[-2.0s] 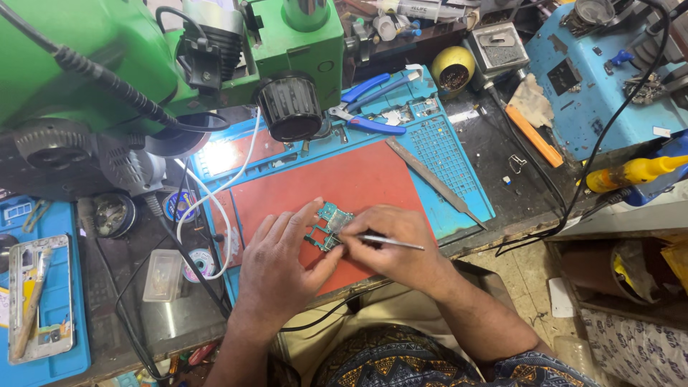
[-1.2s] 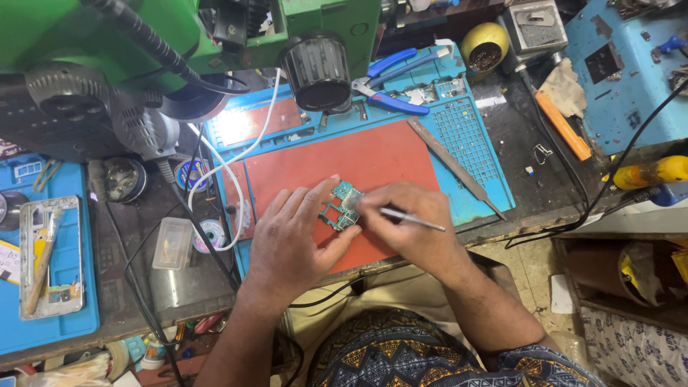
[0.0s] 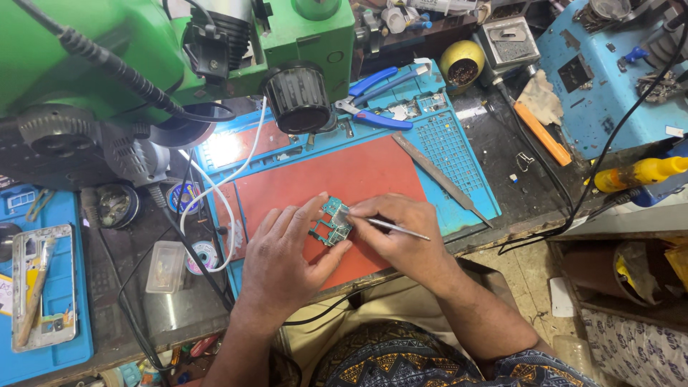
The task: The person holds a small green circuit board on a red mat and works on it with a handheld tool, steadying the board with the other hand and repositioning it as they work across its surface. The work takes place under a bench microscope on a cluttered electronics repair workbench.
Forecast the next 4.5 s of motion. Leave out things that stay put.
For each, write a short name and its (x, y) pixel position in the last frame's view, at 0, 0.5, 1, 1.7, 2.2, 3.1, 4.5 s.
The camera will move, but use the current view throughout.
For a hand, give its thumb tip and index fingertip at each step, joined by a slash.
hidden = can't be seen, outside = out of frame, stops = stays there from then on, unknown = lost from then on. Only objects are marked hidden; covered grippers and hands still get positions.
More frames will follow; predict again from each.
metal tweezers: (391, 227) (387, 231) (392, 225) (393, 230) (405, 215) (395, 238) (378, 230)
left hand: (345, 246)/(322, 193) (342, 246)/(321, 193) (343, 246)/(320, 194) (342, 246)/(321, 196) (334, 262)/(326, 190) (349, 253)/(311, 178) (342, 254)/(313, 183)
right hand: (352, 224)/(352, 214) (349, 226)/(347, 215) (350, 223)/(351, 214) (354, 226)/(353, 218) (363, 214)/(364, 204) (353, 232)/(357, 225) (344, 230)/(347, 219)

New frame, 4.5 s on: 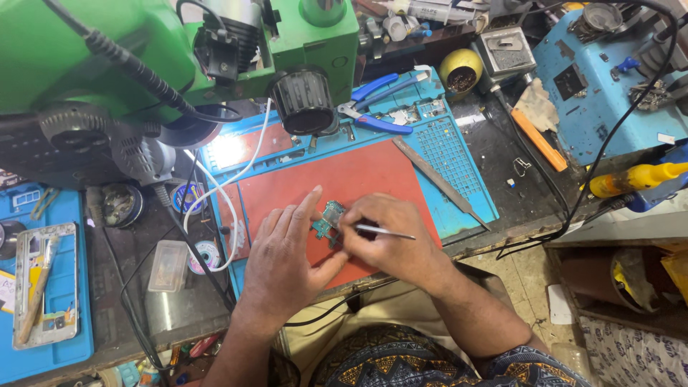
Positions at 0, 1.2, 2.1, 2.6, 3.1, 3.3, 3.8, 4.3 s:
left hand: (343, 256)/(315, 186) (344, 257)/(314, 186) (346, 255)/(315, 185) (346, 256)/(314, 186) (347, 258)/(300, 181) stops

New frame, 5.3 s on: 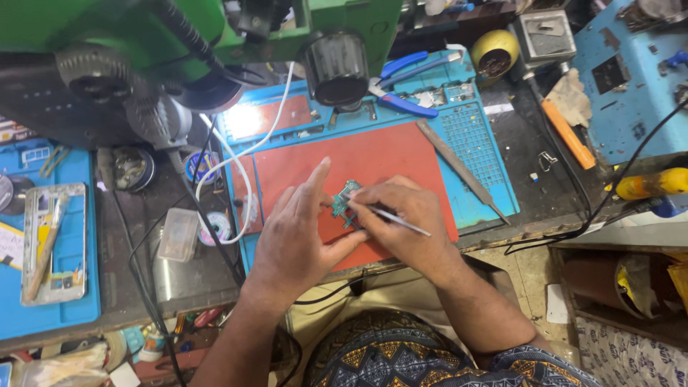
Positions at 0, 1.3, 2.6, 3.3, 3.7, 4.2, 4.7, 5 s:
metal tweezers: (392, 218) (410, 194) (417, 198) (412, 214) (411, 212) stops
left hand: (362, 239)/(324, 158) (339, 234)/(331, 162) (358, 239)/(331, 159) (332, 240)/(336, 159) stops
right hand: (353, 210)/(356, 199) (374, 203)/(375, 189) (380, 202)/(380, 186) (368, 223)/(372, 213) (370, 220)/(374, 211) (368, 220)/(370, 211) stops

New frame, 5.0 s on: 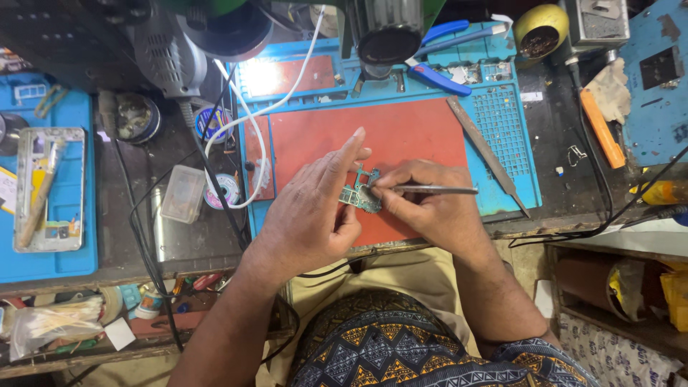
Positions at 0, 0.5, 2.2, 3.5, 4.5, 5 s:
small green circuit board: (361, 189) (352, 182) (355, 183) (370, 178) stops
metal tweezers: (425, 189) (421, 176) (420, 178) (443, 194) (428, 187) (419, 184)
left hand: (346, 216)/(357, 129) outside outside (371, 215)/(357, 141) stops
right hand: (381, 199)/(381, 188) (377, 189)/(385, 181) (380, 185)/(382, 172) (393, 186)/(401, 178) (387, 182)/(399, 176) (384, 181)/(392, 169)

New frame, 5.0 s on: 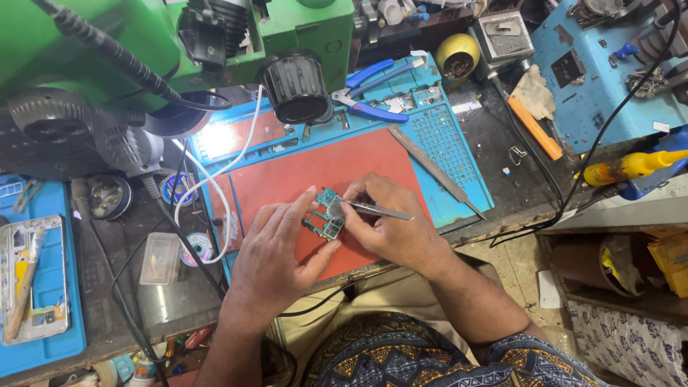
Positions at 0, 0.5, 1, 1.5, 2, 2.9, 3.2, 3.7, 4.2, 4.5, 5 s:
metal tweezers: (375, 210) (376, 203) (381, 197) (381, 194) (383, 199) (376, 213) (381, 212) (382, 212) (382, 211) (385, 198) (387, 219)

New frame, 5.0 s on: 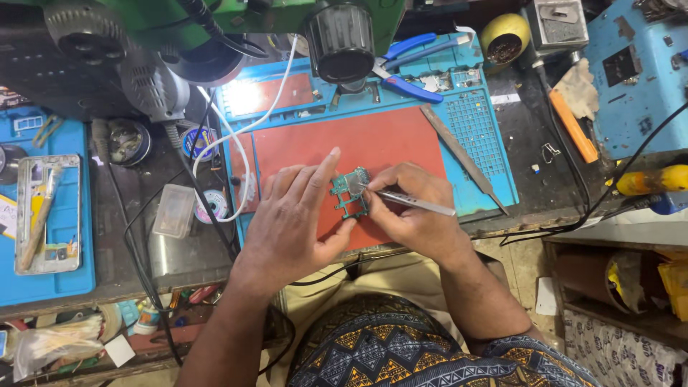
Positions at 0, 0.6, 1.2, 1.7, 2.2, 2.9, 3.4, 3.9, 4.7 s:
small green circuit board: (350, 192) (350, 188) (356, 178) (357, 179) (357, 172) (359, 173) stops
metal tweezers: (409, 201) (402, 204) (415, 177) (408, 182) (408, 197) (412, 186) (408, 195) (409, 205) (414, 194)
left hand: (350, 227)/(332, 148) (357, 228)/(330, 153) (357, 233)/(347, 198) (352, 206)/(342, 143) (347, 210)/(337, 145) (342, 196)/(342, 151) (340, 198)/(340, 153) (341, 198)/(342, 157) (343, 198)/(343, 161)
right hand: (367, 196)/(376, 187) (364, 200)/(368, 190) (380, 179)/(382, 165) (374, 181)/(375, 163) (373, 194)/(372, 180) (378, 190)/(374, 177) (375, 198)/(374, 179) (373, 200)/(376, 190) (373, 192)/(375, 186)

